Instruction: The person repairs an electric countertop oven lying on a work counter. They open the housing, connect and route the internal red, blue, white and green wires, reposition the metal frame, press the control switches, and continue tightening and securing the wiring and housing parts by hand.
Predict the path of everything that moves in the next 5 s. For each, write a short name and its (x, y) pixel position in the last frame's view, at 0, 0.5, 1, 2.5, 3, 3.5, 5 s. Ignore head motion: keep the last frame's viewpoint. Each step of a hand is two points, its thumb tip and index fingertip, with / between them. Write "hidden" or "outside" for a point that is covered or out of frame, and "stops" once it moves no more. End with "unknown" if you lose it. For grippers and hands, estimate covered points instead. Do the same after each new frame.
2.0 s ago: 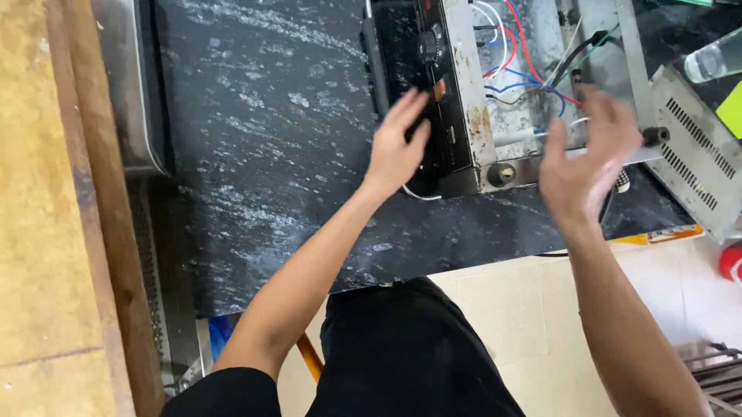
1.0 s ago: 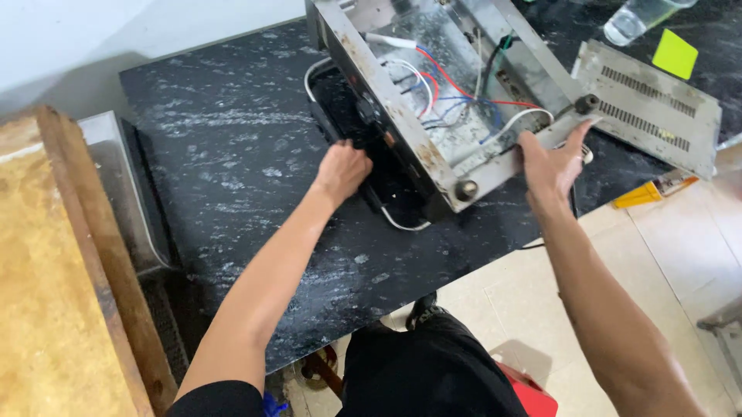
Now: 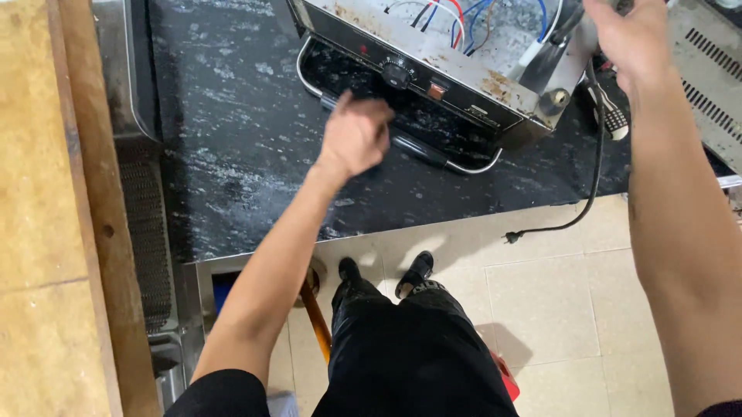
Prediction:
metal countertop oven: (446, 52) (412, 59) (418, 54) (413, 57) (413, 55) (411, 54) (404, 45)
left hand: (380, 129)/(388, 113) (389, 37)/(378, 1) unknown
right hand: (589, 6)/outside (442, 101)/(487, 45) (446, 101)/(487, 56) (439, 93)/(479, 47) (439, 94)/(481, 50) (432, 94)/(474, 49) (433, 92)/(477, 54)

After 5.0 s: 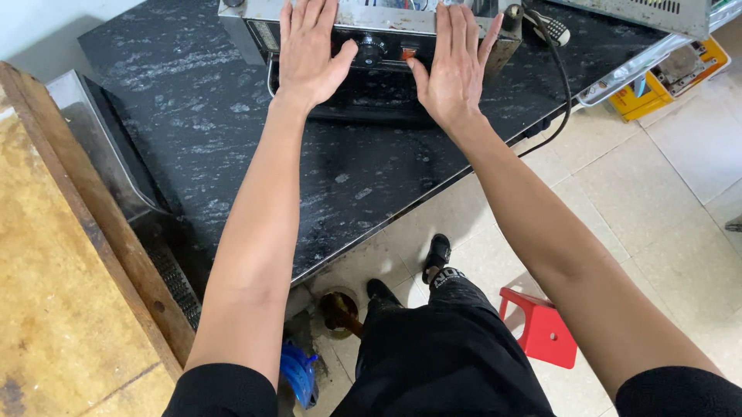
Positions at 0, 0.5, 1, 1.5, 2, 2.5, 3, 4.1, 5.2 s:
right hand: (415, 62)/(448, 10) (417, 63)/(448, 11) (418, 56)/(448, 8) (417, 59)/(449, 7) (418, 63)/(450, 10) (418, 69)/(449, 11) (404, 63)/(416, 57) (406, 69)/(409, 67) (404, 77)/(412, 77)

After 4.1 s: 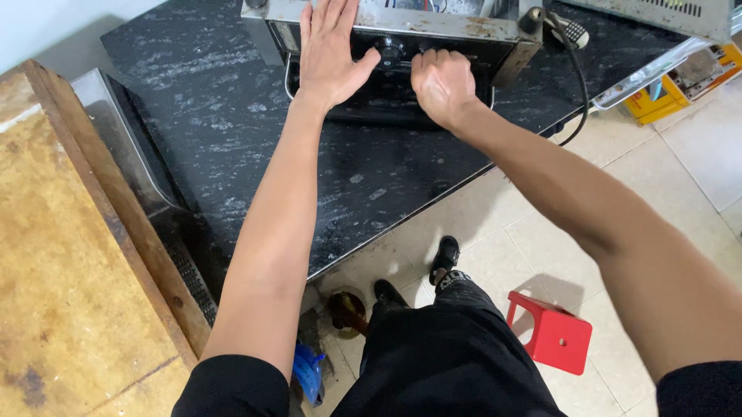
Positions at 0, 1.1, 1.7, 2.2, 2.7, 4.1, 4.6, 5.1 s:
metal countertop oven: (397, 21) (396, 16) (394, 23) (387, 26) (389, 36) (391, 42) stops
left hand: (374, 53)/outside (375, 60)/outside (373, 56)/outside (405, 69)/outside (390, 60)/(374, 10) unknown
right hand: (423, 73)/(425, 71) (420, 81)/(428, 82) (406, 64)/(424, 76) (397, 96)/(403, 55) (432, 67)/(443, 22) (424, 65)/(442, 20) stops

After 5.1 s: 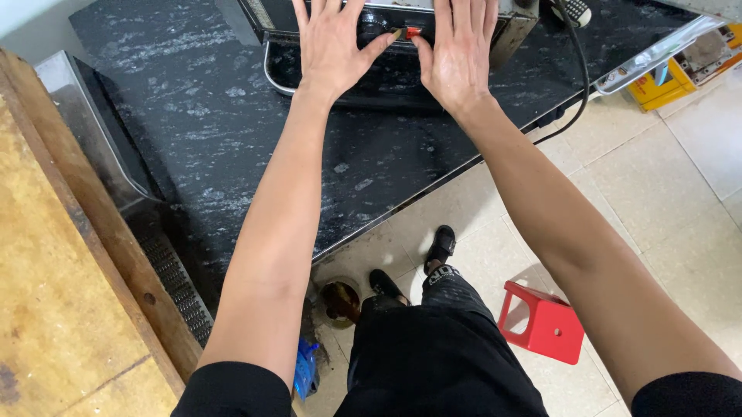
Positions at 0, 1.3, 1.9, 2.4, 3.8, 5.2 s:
metal countertop oven: (390, 14) outside outside outside outside (371, 8)
right hand: (424, 41)/outside (405, 43)/outside (405, 41)/outside (402, 43)/outside (411, 41)/outside (412, 41)/outside

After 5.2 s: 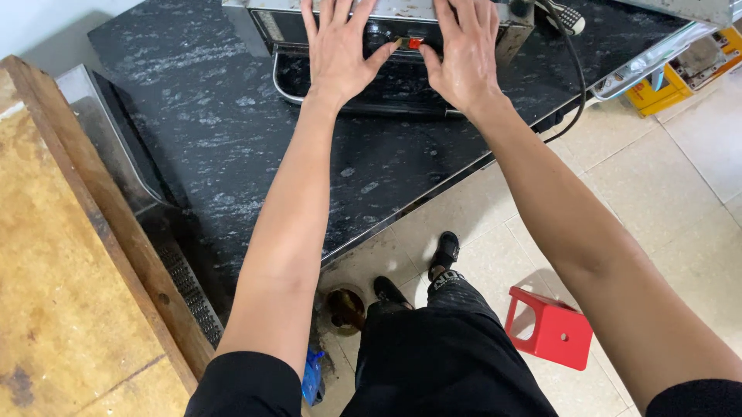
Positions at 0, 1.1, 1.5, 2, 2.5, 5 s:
metal countertop oven: (388, 19) (392, 17) (390, 5) outside outside outside
left hand: (391, 46)/outside (395, 47)/outside (393, 48)/outside (414, 46)/outside (424, 36)/(421, 29) outside
right hand: (428, 51)/outside (426, 52)/outside (434, 53)/outside outside outside outside

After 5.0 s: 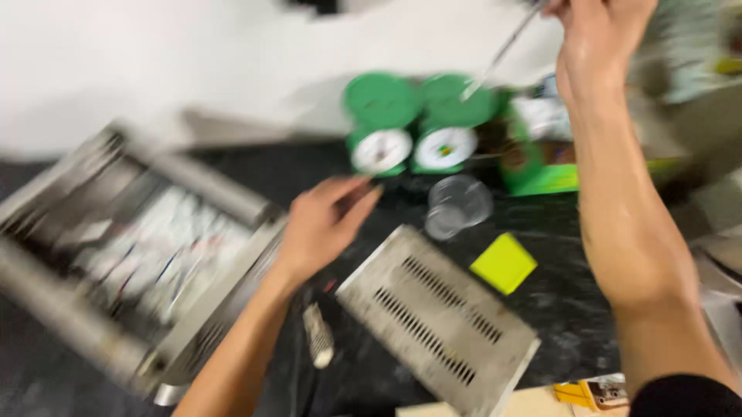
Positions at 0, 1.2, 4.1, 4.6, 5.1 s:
metal scissors: (508, 44) outside (119, 301) hidden hidden
left hand: (374, 199)/(368, 181) outside (112, 313)/(108, 317) (78, 329)/(80, 327) (100, 353)/(99, 353)
right hand: outside/(524, 7) outside unknown

